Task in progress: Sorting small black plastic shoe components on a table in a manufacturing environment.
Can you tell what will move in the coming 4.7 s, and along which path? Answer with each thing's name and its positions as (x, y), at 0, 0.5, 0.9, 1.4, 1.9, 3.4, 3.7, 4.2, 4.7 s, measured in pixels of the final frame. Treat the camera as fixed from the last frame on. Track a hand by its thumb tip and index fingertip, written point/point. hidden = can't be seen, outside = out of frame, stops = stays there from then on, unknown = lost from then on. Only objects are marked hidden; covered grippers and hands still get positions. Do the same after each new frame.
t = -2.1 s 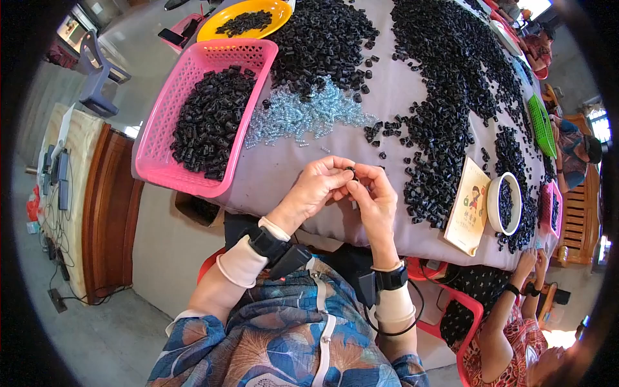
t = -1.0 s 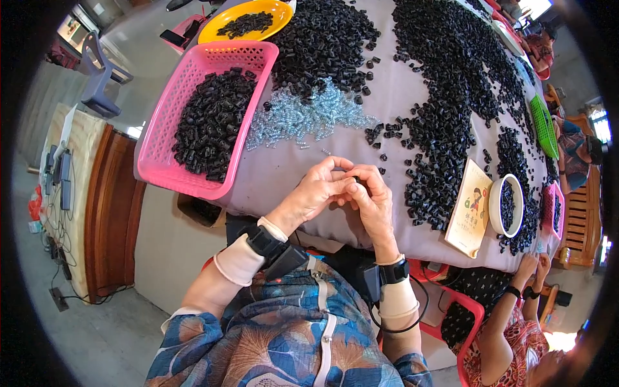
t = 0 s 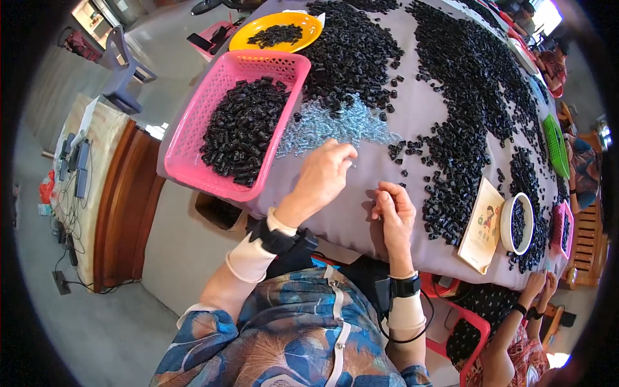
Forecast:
black plastic shell: hidden hidden hidden hidden (389, 109) (385, 197) (385, 199) (383, 192) (381, 185)
small translucent blue piece: hidden (381, 188) (400, 199) hidden hidden hidden hidden hidden hidden
left hand: (349, 162)/(353, 155) (376, 188)/(379, 183) (391, 198)/(392, 197) (394, 170)/(396, 166) (385, 117)/(384, 111) (383, 202)/(387, 195) (383, 202)/(387, 196) (381, 194)/(383, 189) (378, 186)/(384, 184)
right hand: (383, 192)/(380, 185) (380, 192)/(381, 186) (404, 202)/(403, 198) (412, 202)/(412, 198) (402, 204)/(403, 199) (395, 204)/(395, 200) (392, 206)/(392, 198) (388, 206)/(391, 187) (400, 189)/(403, 183)

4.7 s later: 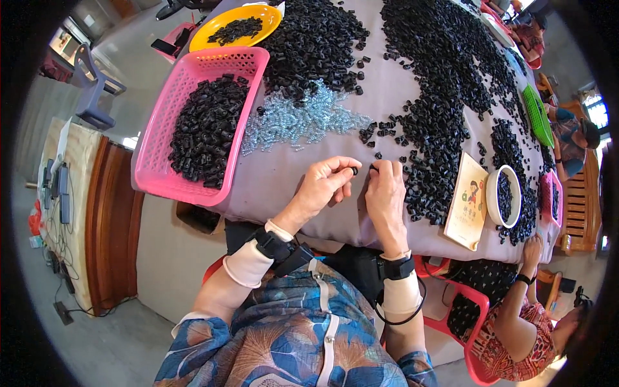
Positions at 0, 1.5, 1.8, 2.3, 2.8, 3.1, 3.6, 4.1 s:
left hand: (351, 171)/(358, 169) (353, 167)/(358, 164) (353, 172)/(357, 168) (348, 175)/(350, 168) (351, 177)/(351, 168) (352, 177)/(352, 168) (237, 113)/(234, 110) (309, 148)/(307, 144)
right hand: (375, 172)/(378, 165) (357, 182)/(363, 178) (354, 186)/(361, 177) (347, 185)/(348, 167) (348, 186)/(346, 171) (350, 183)/(348, 175) (359, 188)/(357, 183) (367, 190)/(366, 186)

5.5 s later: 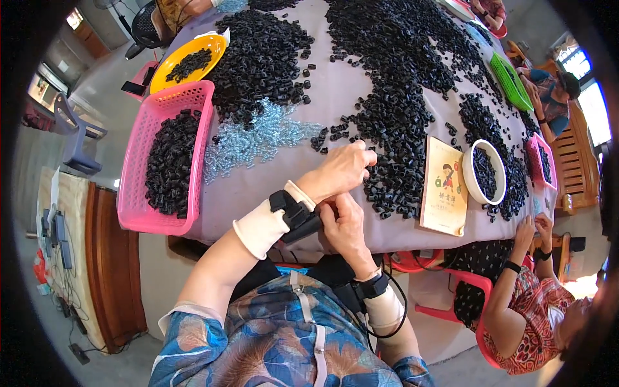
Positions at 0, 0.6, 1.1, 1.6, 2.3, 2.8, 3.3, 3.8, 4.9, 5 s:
black plastic shell: hidden (330, 183) (320, 184) (318, 187) (312, 182) stops
small translucent blue piece: hidden (332, 193) (330, 195) (319, 192) hidden hidden hidden hidden hidden hidden
left hand: (367, 171)/(368, 165) (327, 185)/(329, 180) (317, 186)/(322, 180) (312, 184)/(316, 181) (306, 179)/(309, 177) stops
right hand: (325, 203)/(326, 200) (333, 199)/(335, 195) (332, 196)/(335, 193) (323, 193)/(326, 191) (315, 189)/(318, 186) (316, 189)/(318, 186) (315, 190)/(319, 187) (315, 190)/(319, 186) (331, 156)/(338, 155) (328, 157)/(334, 153)

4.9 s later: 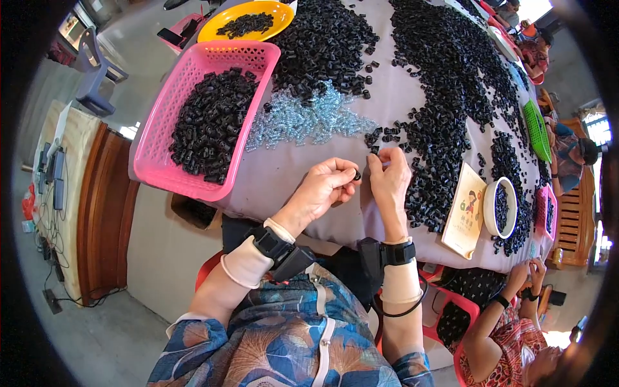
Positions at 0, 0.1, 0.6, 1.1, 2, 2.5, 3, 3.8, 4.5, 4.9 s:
right hand: (378, 156)/(384, 157) (374, 155)/(380, 153) (371, 153)/(377, 150) (370, 155)/(374, 151) (362, 183)/(363, 180) (359, 186)/(362, 184) (358, 188)/(360, 186) (345, 188)/(348, 169) (347, 190)/(352, 174) (351, 187)/(362, 180)

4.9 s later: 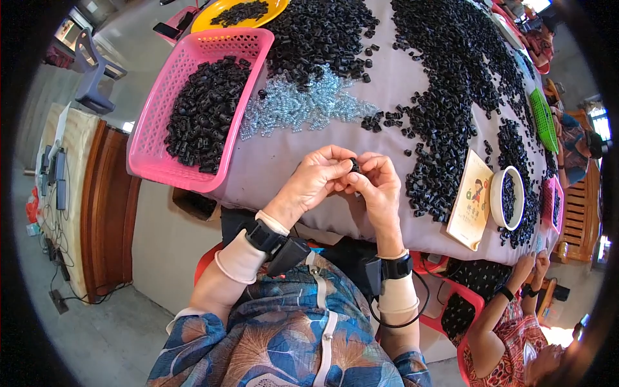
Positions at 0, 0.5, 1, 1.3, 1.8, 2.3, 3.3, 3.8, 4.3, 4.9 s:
small translucent blue piece: hidden hidden hidden hidden hidden hidden (308, 132) (354, 165) (360, 163) hidden
left hand: (346, 161)/(351, 158) (348, 160)/(352, 157) (348, 165)/(345, 157) (348, 170)/(345, 161) (350, 165)/(347, 159) (229, 86)/(216, 81) (304, 133)/(305, 130) (350, 167)/(352, 168) (356, 160)/(355, 162) (351, 158)/(352, 157)
right hand: (351, 174)/(363, 167) (352, 173)/(360, 169) (349, 177)/(349, 162) (349, 179)/(348, 168) (348, 175)/(349, 162) (352, 169)/(350, 160) (353, 171)/(351, 164) (357, 168)/(356, 163) (366, 164)/(364, 159) (405, 152)/(408, 152)

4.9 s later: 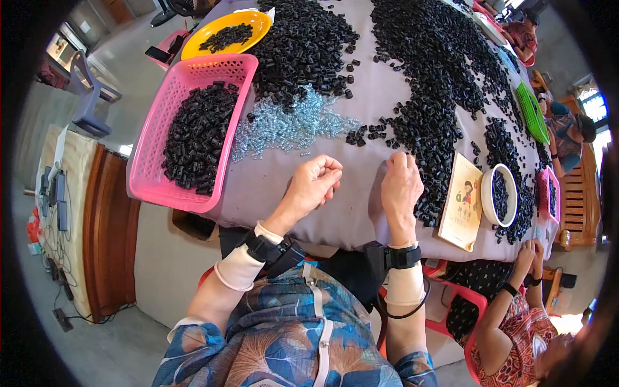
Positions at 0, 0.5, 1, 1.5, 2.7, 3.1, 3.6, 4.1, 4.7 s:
handful of black plastic components: hidden (427, 186) (413, 177) (356, 163) (375, 170) stops
left hand: (339, 172)/(340, 172) (348, 173)/(348, 170) (397, 201)/(406, 177) (351, 176)/(354, 151) (339, 168)/(341, 166) stops
right hand: (391, 162)/(394, 162) (388, 175)/(390, 172) (410, 176)/(414, 173) (360, 153)/(363, 152) (410, 163)/(412, 162) (420, 168)/(420, 167) (408, 157)/(408, 159) (466, 170)/(465, 170) (420, 131)/(423, 128)

